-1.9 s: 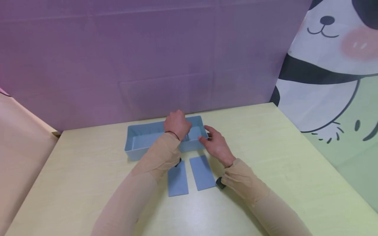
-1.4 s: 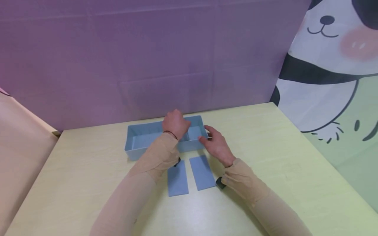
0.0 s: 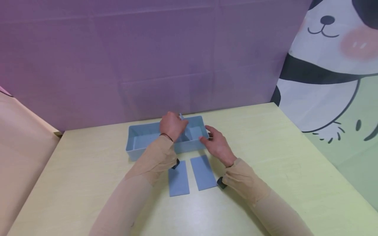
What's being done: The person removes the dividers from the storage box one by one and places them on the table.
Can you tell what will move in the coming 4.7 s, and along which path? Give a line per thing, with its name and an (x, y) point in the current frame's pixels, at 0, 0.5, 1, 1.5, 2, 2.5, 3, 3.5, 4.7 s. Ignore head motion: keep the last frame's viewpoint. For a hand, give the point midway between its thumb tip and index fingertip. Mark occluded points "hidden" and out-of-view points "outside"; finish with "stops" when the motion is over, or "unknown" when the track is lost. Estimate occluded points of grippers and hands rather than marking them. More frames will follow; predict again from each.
blue rectangular plastic divider: (185, 129) (185, 129) (185, 129) (185, 129) (184, 128) (182, 128) (180, 128) (180, 131) (179, 143)
left hand: (183, 125) (183, 125) (182, 126) (181, 127) (180, 127) (178, 127) (176, 127) (175, 128) (174, 140)

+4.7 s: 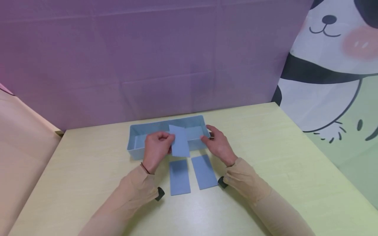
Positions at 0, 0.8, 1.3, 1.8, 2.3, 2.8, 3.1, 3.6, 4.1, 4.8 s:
blue rectangular plastic divider: (180, 141) (175, 149) (172, 152) (169, 157) (167, 162) (164, 167) (162, 171) (160, 175) (159, 178) (157, 180)
left hand: (175, 138) (170, 145) (167, 149) (165, 153) (162, 158) (159, 163) (157, 166) (155, 170) (154, 173) (151, 177)

